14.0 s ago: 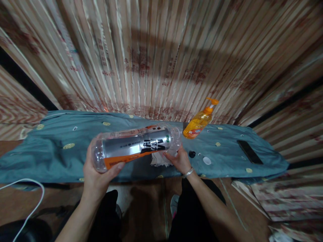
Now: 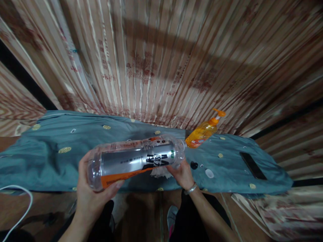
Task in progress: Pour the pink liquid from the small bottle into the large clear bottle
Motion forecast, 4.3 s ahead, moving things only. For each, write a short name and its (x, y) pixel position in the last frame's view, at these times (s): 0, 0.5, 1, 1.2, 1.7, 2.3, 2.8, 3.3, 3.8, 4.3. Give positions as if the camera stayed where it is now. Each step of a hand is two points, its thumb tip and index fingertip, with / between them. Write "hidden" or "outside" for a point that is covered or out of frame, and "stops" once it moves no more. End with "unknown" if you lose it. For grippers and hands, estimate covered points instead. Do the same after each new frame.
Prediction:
right hand: (167, 163)/(173, 149) (166, 162)/(176, 146) (166, 162)/(174, 148) (166, 162)/(174, 147) (166, 162)/(175, 146) (166, 162)/(175, 146) (166, 162)/(175, 147) (166, 162)/(175, 147) (165, 163)/(176, 146) (167, 170)/(176, 147)

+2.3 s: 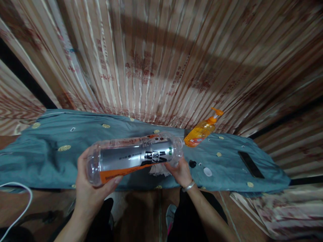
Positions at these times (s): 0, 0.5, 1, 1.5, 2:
right hand: (165, 160)/(174, 145) (165, 160)/(173, 146) (164, 160)/(173, 145) (164, 161)/(174, 145) (166, 168)/(175, 146)

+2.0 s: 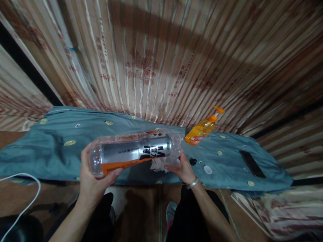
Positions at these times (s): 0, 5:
right hand: (166, 164)/(175, 144) (163, 156)/(173, 143)

